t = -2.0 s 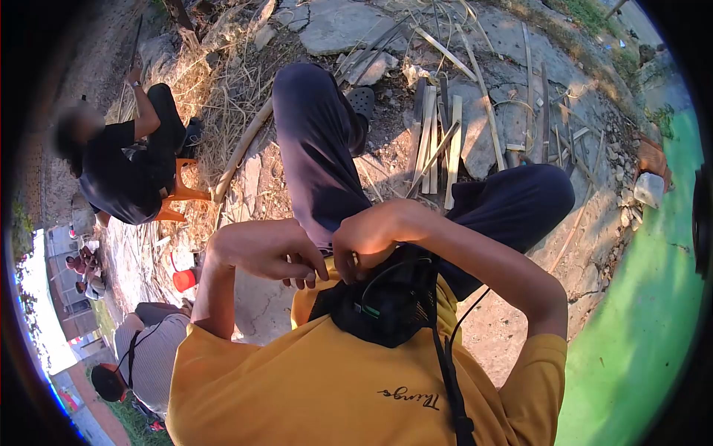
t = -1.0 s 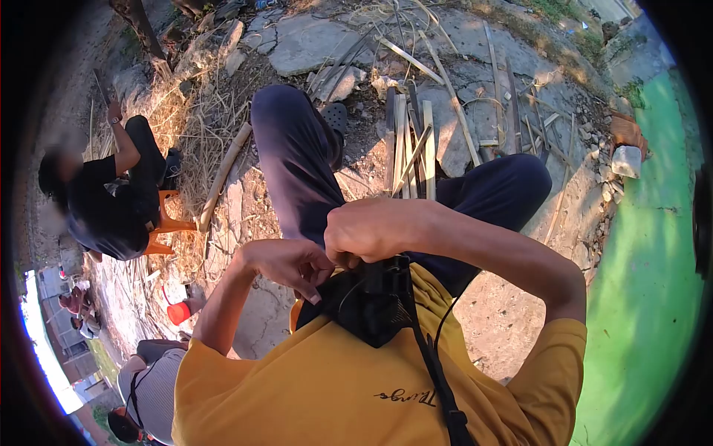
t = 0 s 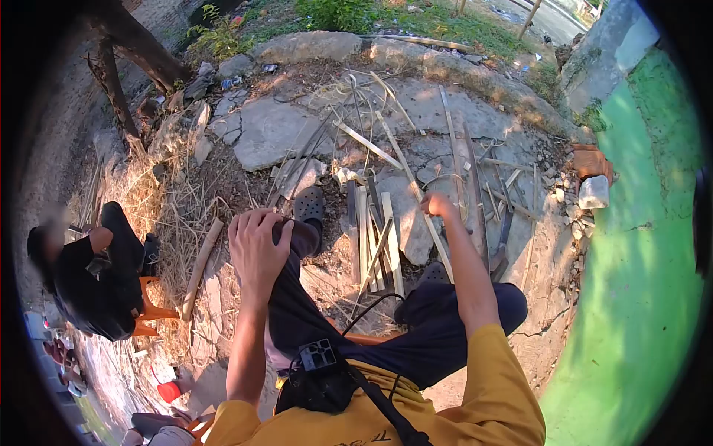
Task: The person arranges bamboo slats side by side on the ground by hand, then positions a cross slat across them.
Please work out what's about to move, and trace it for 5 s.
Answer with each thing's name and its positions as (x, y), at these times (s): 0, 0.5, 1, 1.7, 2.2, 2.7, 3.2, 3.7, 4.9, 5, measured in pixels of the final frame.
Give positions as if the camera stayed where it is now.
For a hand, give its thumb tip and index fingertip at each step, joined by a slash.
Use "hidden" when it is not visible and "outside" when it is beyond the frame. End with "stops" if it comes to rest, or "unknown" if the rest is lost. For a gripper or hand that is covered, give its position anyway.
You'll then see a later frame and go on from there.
narrow dark bamboo slat with pale underside: (374, 263) (378, 255) (388, 235) (412, 230) (412, 230) (412, 230) (412, 230) (412, 230) (416, 213) (417, 213)
left hand: (289, 222)/(279, 212) (280, 214)/(273, 216) (282, 216)/(274, 218) (282, 215)/(273, 220) (298, 224)/(288, 221) (362, 236)/(362, 227) (355, 236)/(350, 227) (353, 222)/(350, 212) (349, 231)/(345, 221) (348, 231)/(343, 221)
right hand: (420, 205)/(422, 205) (375, 245)/(398, 229) (391, 216)/(399, 209) (418, 188)/(425, 177) (509, 169)/(510, 158) (465, 222)/(471, 210) (431, 234)/(443, 213) (421, 196)/(423, 189) (417, 207)/(423, 199) (417, 208)/(424, 200)

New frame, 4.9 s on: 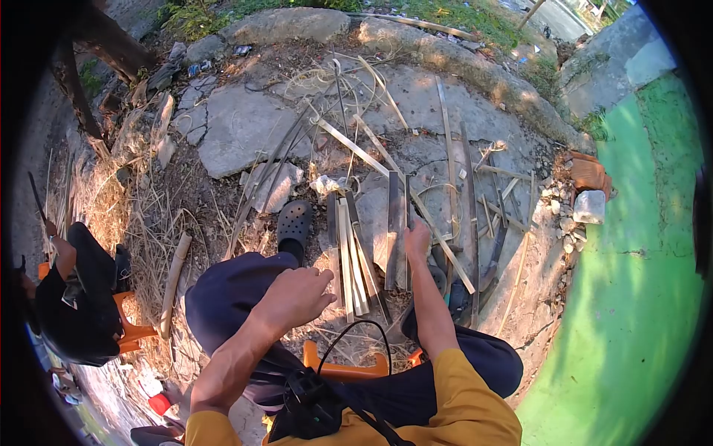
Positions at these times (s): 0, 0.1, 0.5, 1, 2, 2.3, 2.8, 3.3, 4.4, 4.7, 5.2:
narrow dark bamboo slat: (365, 254) (365, 254) (365, 254) (365, 254) (365, 251) (375, 252) (420, 229) (411, 236) (404, 234) stops
right hand: (406, 225)/(413, 216) (406, 227)/(414, 218) (398, 224)/(405, 217) (399, 226)/(403, 216) (356, 241)/(366, 232) (370, 220)/(378, 213) (417, 186)/(427, 182) (416, 217)/(423, 216) (406, 233)/(412, 227) (358, 246)/(362, 239) (359, 244)/(363, 243)

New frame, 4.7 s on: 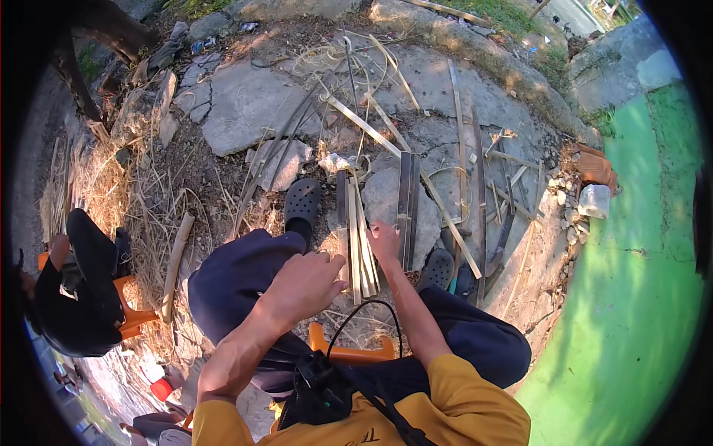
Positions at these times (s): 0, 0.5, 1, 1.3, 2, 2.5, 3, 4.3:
dark bamboo slat: (372, 236) (368, 227) (389, 215) (389, 210) (389, 211) stops
left hand: (343, 281)/(338, 262) (341, 283)/(335, 264) (341, 279)/(336, 259) (344, 283)/(339, 264) (343, 283)/(338, 264) (342, 278)/(338, 254) (249, 362)/(228, 364) (276, 384)/(262, 390)
right hand: (368, 227)/(373, 220) (369, 225)/(373, 224) (392, 206)/(396, 201) (386, 213)/(394, 208) (387, 219)/(393, 218) (412, 202)/(418, 200) (532, 340)/(550, 339) (486, 370)/(492, 366)

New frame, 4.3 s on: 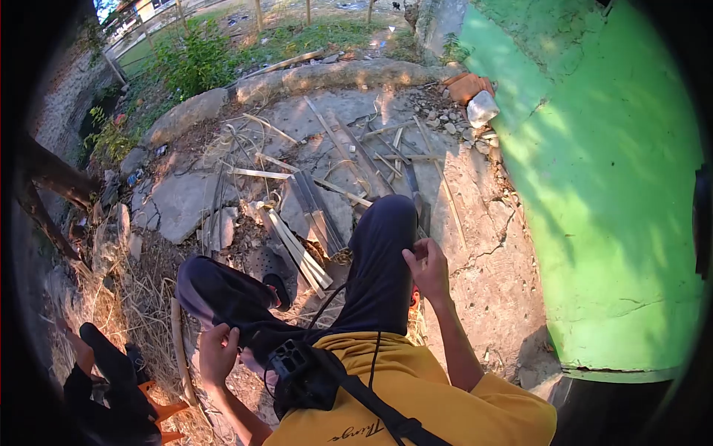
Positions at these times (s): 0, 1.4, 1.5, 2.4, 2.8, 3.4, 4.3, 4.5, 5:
long pale bamboo strip with dark back: (331, 186) (331, 186) (331, 186) (346, 176) stops
bundle of bamboo slats: (295, 250) (288, 249) (290, 250) (291, 253) (291, 253) (289, 247) (287, 214) stops
left hand: (235, 327)/(230, 340) (288, 230)/(261, 234) (287, 224)/(260, 224) (289, 224)/(263, 227) (287, 224)/(264, 227) (281, 221)/(265, 220) (284, 189)/(268, 182) (284, 192)/(267, 187) (291, 196)/(272, 192)
right hand: (407, 247)/(416, 245) (388, 171)/(388, 165) (389, 163)/(391, 158) (379, 186)/(383, 178) (374, 188)/(380, 177) (347, 195)/(352, 184) (352, 191)/(353, 181) (356, 187)/(357, 179) (356, 183)/(360, 165)

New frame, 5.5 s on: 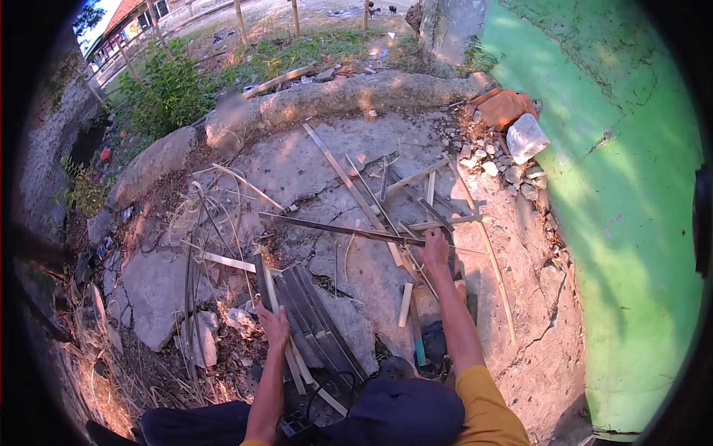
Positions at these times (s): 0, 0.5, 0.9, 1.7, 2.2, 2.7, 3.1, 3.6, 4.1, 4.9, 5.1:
long pale bamboo strip with dark back: (362, 233) (370, 243) (370, 247) (448, 244) (444, 239) stops
bundle of bamboo slats: (282, 327) (282, 328) (281, 327) (281, 322) (281, 324) (281, 324) (281, 321) (277, 315) (280, 314) (278, 306) (279, 304)
long dark bamboo strip with pale underside: (399, 236) (398, 239) (398, 243) (480, 256) (481, 226) stops
long tan bamboo strip: (352, 190) (352, 190) (351, 186) (419, 172) stops
short pale bamboo offcut: (405, 304) (405, 304) (405, 304) (405, 304) (405, 304) (417, 295) hidden hidden hidden hidden hidden
left hand: (281, 304)/(258, 298) (281, 305)/(258, 298) (281, 304)/(258, 297) (282, 305)/(258, 298) (283, 305)/(260, 298) (283, 304)/(258, 298) (285, 304)/(260, 298) (282, 300)/(263, 292) (285, 301)/(269, 293) (288, 300)/(268, 289) (289, 299)/(271, 286)
right hand: (418, 245)/(424, 230) (397, 265)/(412, 243) (400, 262)/(409, 248) (473, 273)/(486, 258) (400, 307)/(404, 291) (411, 297)/(418, 275) (418, 295)/(426, 274) (440, 305)/(450, 291) (455, 304)/(461, 288) (314, 300)/(323, 273) (296, 284)/(311, 269)

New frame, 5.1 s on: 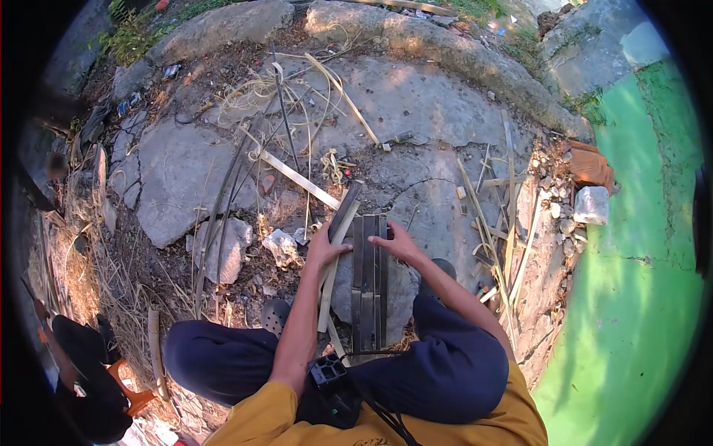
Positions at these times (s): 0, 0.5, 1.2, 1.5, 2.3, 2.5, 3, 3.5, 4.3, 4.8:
bundle of bamboo slats: (334, 245) (318, 222) (353, 251) (313, 269) (319, 290) (319, 290) (322, 290) (327, 290) (267, 277) (300, 247)
bamboo slat with pale inner face: hidden hidden (372, 279) (355, 284) (351, 316) (348, 311) stops
left hand: (350, 245)/(332, 221) (333, 217)/(314, 202) (370, 227)/(355, 220) (345, 255)/(331, 252) (337, 284)/(326, 271) (333, 284)/(324, 274) (334, 284)/(325, 273) (338, 283)/(334, 275) (283, 278)/(265, 274) (323, 239)/(299, 231)
right hand: (368, 236)/(381, 222) (391, 196)/(389, 188) (359, 254)/(351, 249) (346, 275)/(349, 266) (354, 250)/(357, 249) (358, 216)/(349, 207) (352, 226)/(340, 220) (353, 227)/(342, 221) (359, 215)/(352, 206) (324, 272)/(321, 258)

